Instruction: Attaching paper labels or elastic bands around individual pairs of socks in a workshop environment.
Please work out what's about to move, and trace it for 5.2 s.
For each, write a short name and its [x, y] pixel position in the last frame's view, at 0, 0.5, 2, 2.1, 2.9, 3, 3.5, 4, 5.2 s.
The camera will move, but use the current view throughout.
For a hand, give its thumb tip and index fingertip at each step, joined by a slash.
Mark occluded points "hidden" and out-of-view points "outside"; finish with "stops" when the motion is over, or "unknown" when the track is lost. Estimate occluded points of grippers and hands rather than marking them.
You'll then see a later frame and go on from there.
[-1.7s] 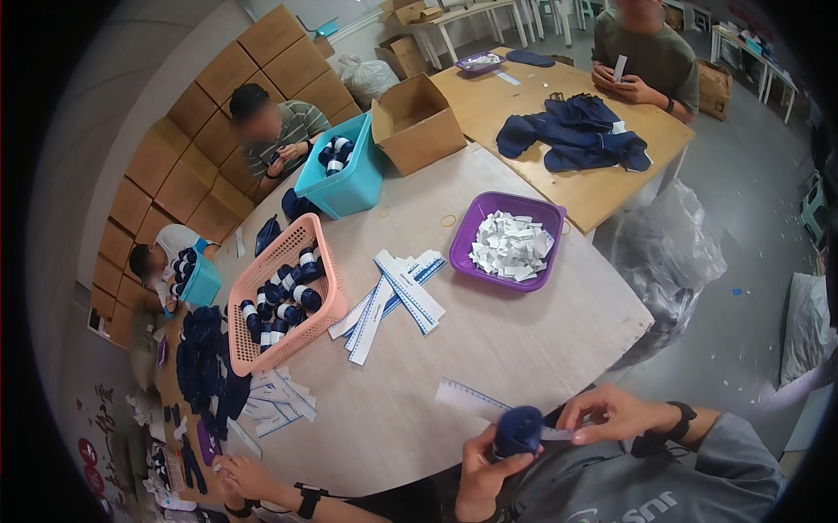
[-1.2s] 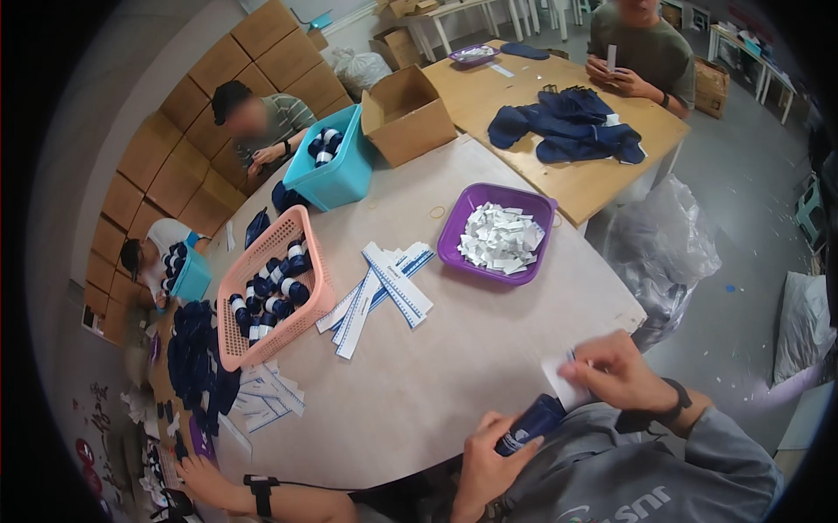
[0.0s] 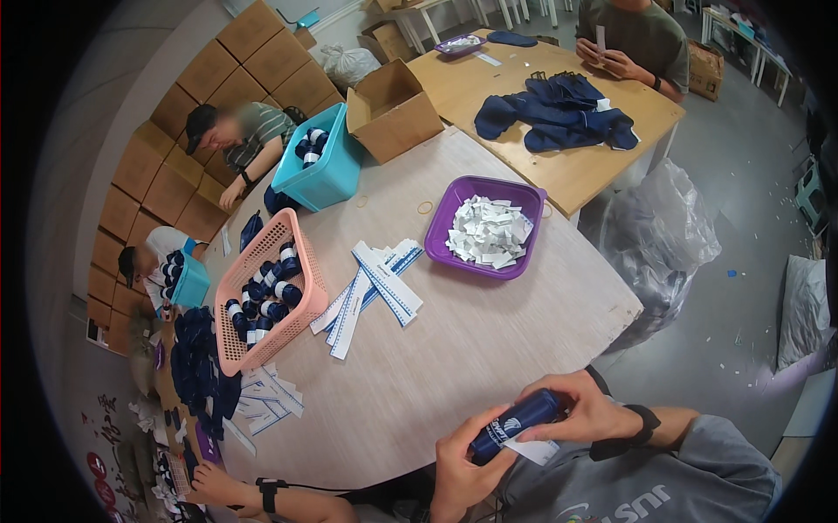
rolled navy sock bundle: [515, 426] [514, 427] [530, 444] [530, 445] [529, 448] [525, 448] [526, 434] [531, 429] [514, 437]
white and blue paper label: [532, 448] [535, 454] [495, 395] [498, 398] [504, 465] [521, 480] [523, 472] [534, 464] [524, 450]
left hand: [518, 443]/[503, 406] [514, 444]/[505, 409] [536, 452]/[514, 432] [536, 453]/[515, 432] [518, 455]/[509, 431] [522, 458]/[516, 438] [520, 452]/[519, 440] [518, 453]/[526, 433] [502, 457]/[520, 440]
right hand: [522, 439]/[516, 403] [521, 440]/[517, 407] [539, 459]/[525, 435] [540, 459]/[529, 434] [530, 470]/[539, 453] [529, 467]/[536, 452] [530, 452]/[532, 442] [533, 448]/[530, 445] [524, 426]/[524, 407]

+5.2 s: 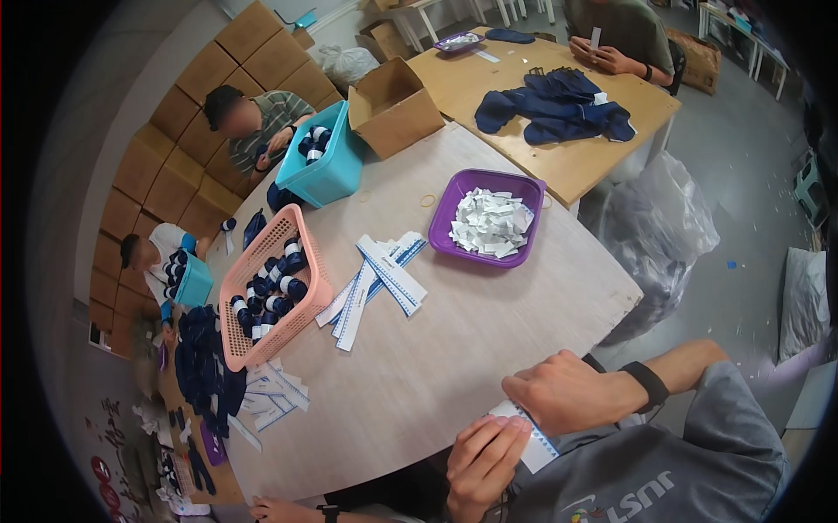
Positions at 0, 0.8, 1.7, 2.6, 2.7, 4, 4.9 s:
rolled navy sock bundle: [517, 425] [466, 428] [497, 446] [491, 421] [490, 420] [502, 443] [512, 447]
white and blue paper label: [528, 438] [469, 423] [501, 441] [480, 425] [479, 423] [511, 444] [512, 449]
left hand: [507, 445]/[524, 427] [472, 425]/[464, 417] [509, 448]/[503, 445] [483, 427]/[481, 419] [482, 424]/[478, 415] [503, 461]/[514, 450] [519, 467]/[521, 464]
right hand: [526, 415]/[526, 395] [480, 414]/[475, 394] [491, 439]/[486, 446] [504, 286]/[501, 251] [501, 316]/[495, 271] [525, 422]/[534, 409] [533, 444]/[536, 425]

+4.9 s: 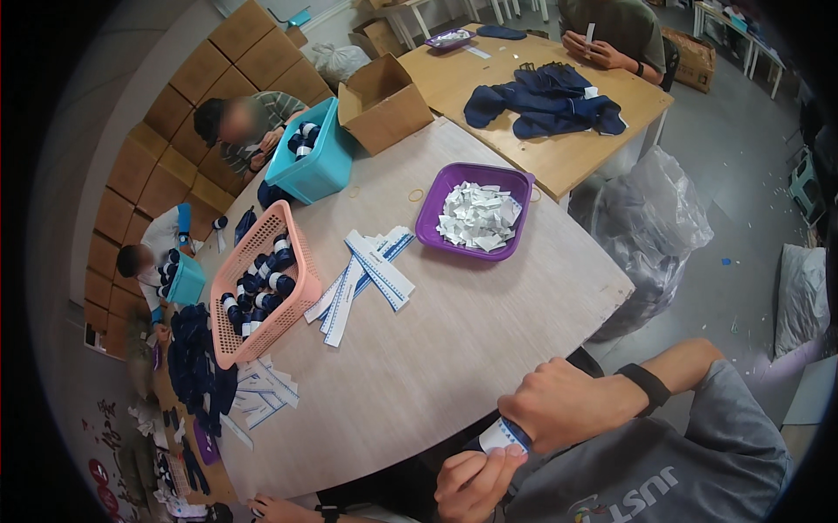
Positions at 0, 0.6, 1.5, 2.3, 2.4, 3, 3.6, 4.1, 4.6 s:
rolled navy sock bundle: [503, 439] [504, 449] [505, 405] [537, 368] [544, 362] [537, 382] [544, 379] [551, 372] [553, 377]
white and blue paper label: [503, 441] [504, 449] [502, 404] [532, 369] [538, 363] [533, 381] [546, 381] [563, 370] [566, 371]
left hand: [510, 460]/[512, 456] [527, 465]/[480, 440] [485, 408]/[475, 397] [495, 376]/[494, 369] [513, 375]/[506, 365] [492, 366]/[509, 366] [515, 402]/[487, 373] [550, 393]/[489, 356] [564, 402]/[497, 383]
right hand: [525, 436]/[528, 417] [532, 464]/[537, 443] [513, 431]/[491, 396] [550, 394]/[532, 351] [550, 382]/[534, 349] [548, 402]/[528, 360] [548, 398]/[526, 370] [558, 391]/[541, 351] [563, 405]/[530, 361]

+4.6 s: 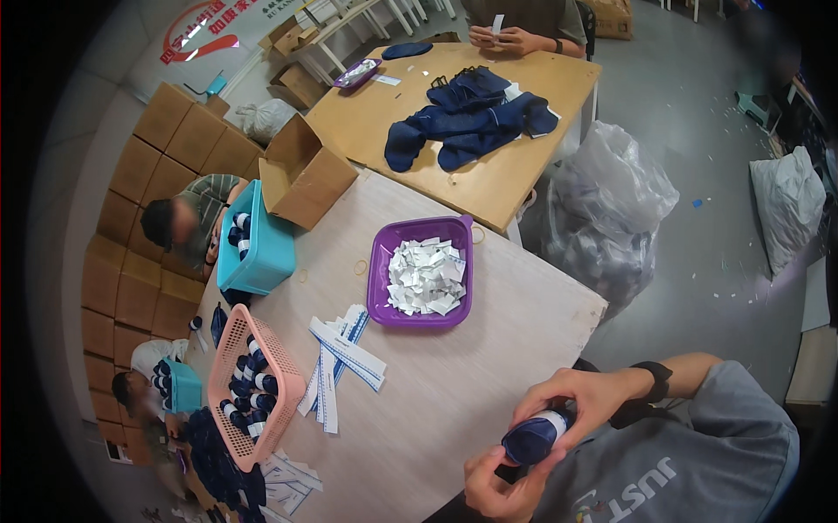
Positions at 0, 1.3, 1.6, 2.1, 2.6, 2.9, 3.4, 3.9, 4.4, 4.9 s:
rolled navy sock bundle: [538, 433] [545, 435] [555, 418] [635, 219] [652, 226] [651, 268] [648, 127] hidden hidden hidden
white and blue paper label: [550, 424] [556, 423] [569, 408] [635, 223] [643, 181] [646, 160] [648, 130] hidden hidden hidden
left hand: [556, 450]/[484, 452] [556, 454]/[524, 459] [553, 449]/[532, 445] [475, 460]/[467, 456] [460, 446]/[451, 449] [461, 445]/[453, 448] [461, 444]/[453, 445] [423, 438]/[395, 433] [282, 384]/[291, 396] [279, 378]/[284, 389]
right hand: [553, 456]/[511, 424] [559, 460]/[520, 424] [570, 450]/[531, 409] [641, 204]/[623, 219] [661, 254]/[642, 200] [659, 303]/[633, 237] [661, 114]/[655, 128] [626, 201]/[628, 202] [565, 350]/[554, 332] [560, 349]/[549, 328]

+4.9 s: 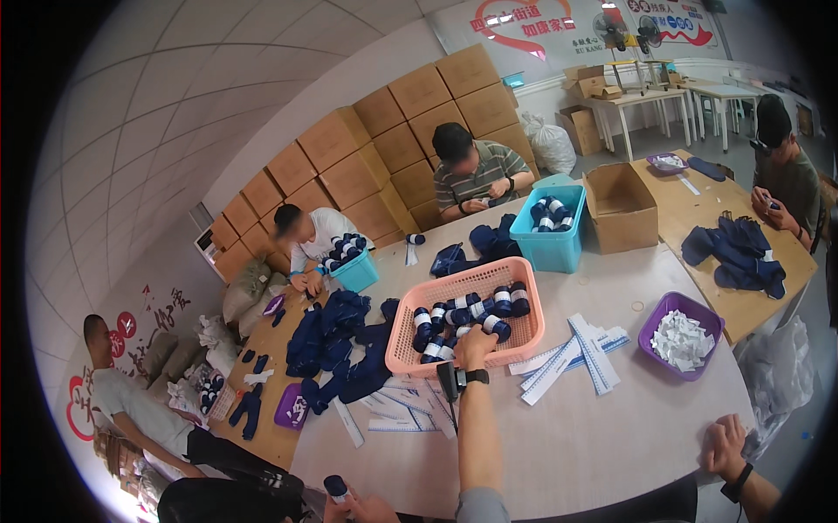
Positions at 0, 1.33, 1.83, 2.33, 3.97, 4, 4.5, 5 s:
bunch of loose navy socks: [354, 380] [355, 371] [313, 371] [597, 376] [599, 433] [599, 433] [598, 443] [602, 444]
left hand: [496, 332]/[485, 342] [372, 355]/[362, 360] [307, 374]/[297, 384] [577, 409]/[574, 384] [574, 473]/[563, 473] [571, 475]/[561, 473] [603, 495]/[598, 475] outside
right hand: [703, 452]/[709, 431] [380, 381]/[373, 376] [623, 472]/[618, 459] [704, 457]/[708, 434] [695, 465]/[701, 444] [692, 467]/[699, 446] [651, 489]/[654, 471] [740, 513]/[738, 492]

